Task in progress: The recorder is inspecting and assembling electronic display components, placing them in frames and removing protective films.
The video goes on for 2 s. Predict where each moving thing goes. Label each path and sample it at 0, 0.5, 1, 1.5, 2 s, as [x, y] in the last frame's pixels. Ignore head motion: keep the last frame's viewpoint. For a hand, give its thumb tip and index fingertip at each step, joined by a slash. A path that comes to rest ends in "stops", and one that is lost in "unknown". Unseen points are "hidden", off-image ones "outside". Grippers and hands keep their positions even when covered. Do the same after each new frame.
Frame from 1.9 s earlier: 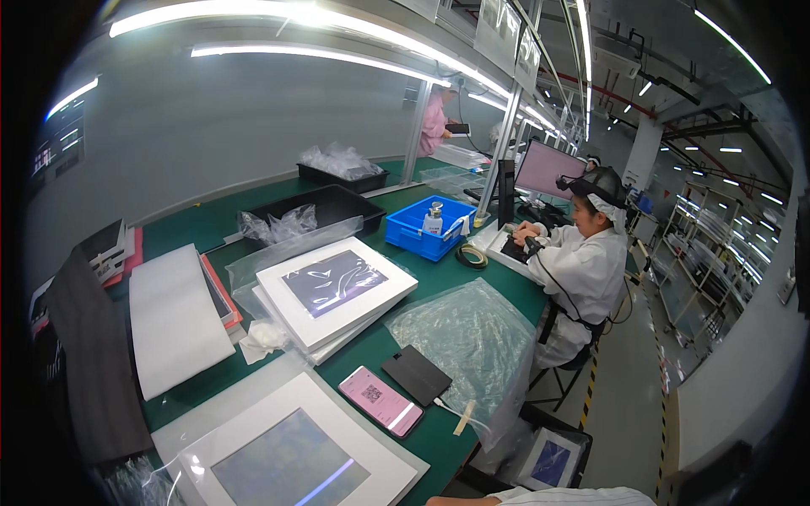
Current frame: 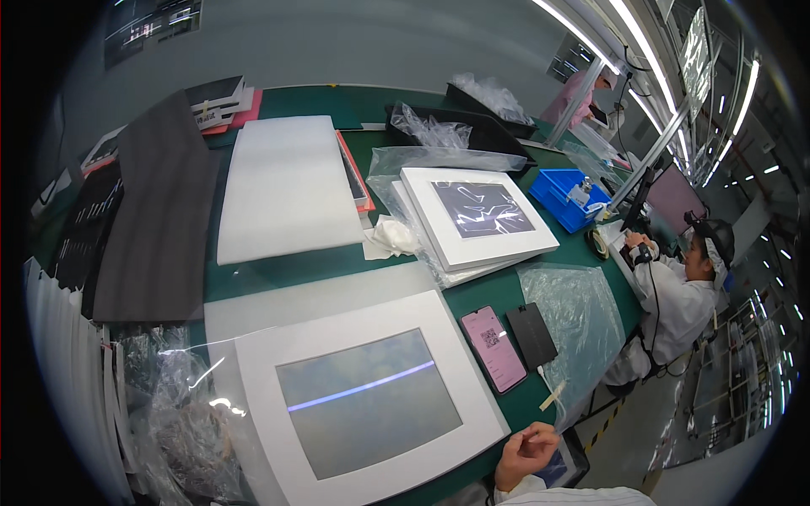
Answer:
right hand: [514, 431]/[533, 438] [516, 431]/[532, 439] [512, 433]/[529, 434] [517, 432]/[524, 453] [520, 427]/[523, 453]

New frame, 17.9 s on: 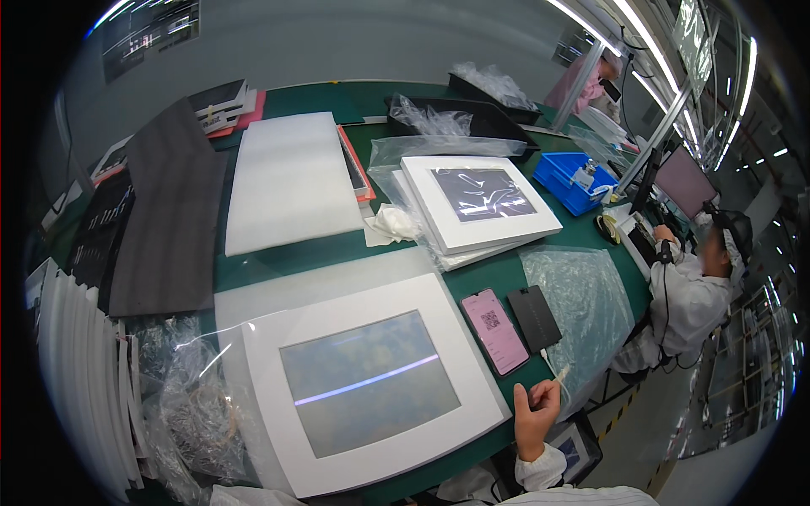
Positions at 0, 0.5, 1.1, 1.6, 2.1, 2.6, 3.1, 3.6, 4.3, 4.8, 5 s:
right hand: [519, 387]/[535, 394] [513, 390]/[524, 412] [505, 392]/[518, 410] [506, 390]/[518, 409] [515, 388]/[527, 408] [524, 379]/[536, 398] [527, 377]/[538, 396] [524, 380]/[536, 399] [517, 386]/[529, 406] stops

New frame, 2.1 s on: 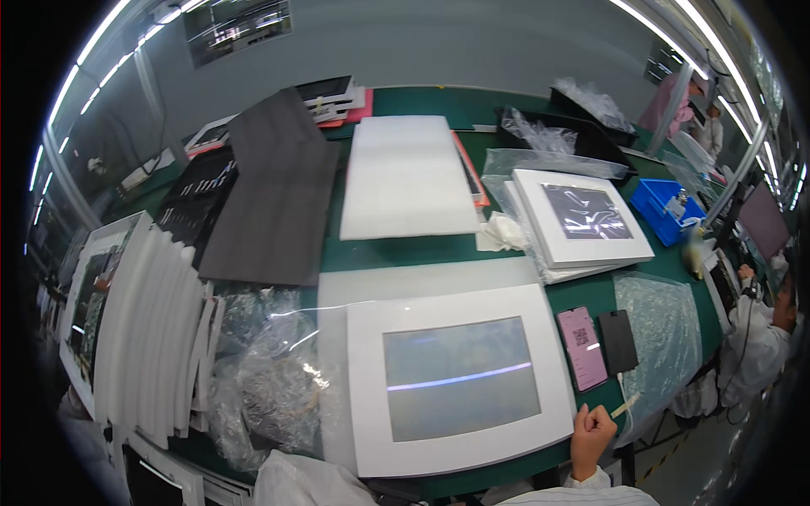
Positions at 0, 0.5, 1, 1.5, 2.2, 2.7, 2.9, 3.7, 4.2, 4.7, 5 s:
right hand: [585, 407]/[591, 428] [594, 401]/[600, 421] [597, 400]/[602, 419] [594, 401]/[600, 422] [587, 405]/[593, 427] [584, 407]/[591, 429] [583, 407]/[590, 429] [578, 409]/[582, 429] [576, 408]/[582, 429] [570, 406]/[577, 426] [567, 406]/[575, 412]

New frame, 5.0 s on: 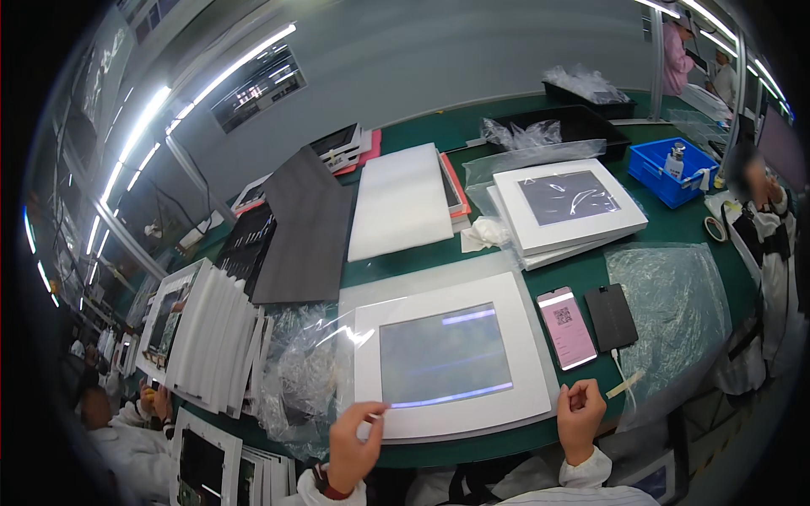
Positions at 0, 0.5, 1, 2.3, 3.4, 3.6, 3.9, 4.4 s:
black plastic cover plate: [310, 397] [310, 397] [310, 397] [286, 391] [412, 406] [411, 406] [407, 410] [408, 427]
small clear plastic bag: hidden hidden hidden [278, 385] [392, 415] [386, 411] [382, 410] [331, 417]
left hand: [377, 419]/[382, 408] [293, 407]/[283, 392] [285, 380]/[278, 377] [273, 406]/[268, 386] [320, 398]/[351, 389] [318, 381]/[339, 377] [330, 376]/[340, 377] [263, 374]/[276, 378]
right hand: [564, 388]/[571, 394] [563, 388]/[567, 384] [570, 383]/[571, 380] [545, 415]/[548, 411] [428, 415]/[417, 403] [419, 417]/[408, 405] [414, 428]/[404, 409] [409, 431]/[402, 417]

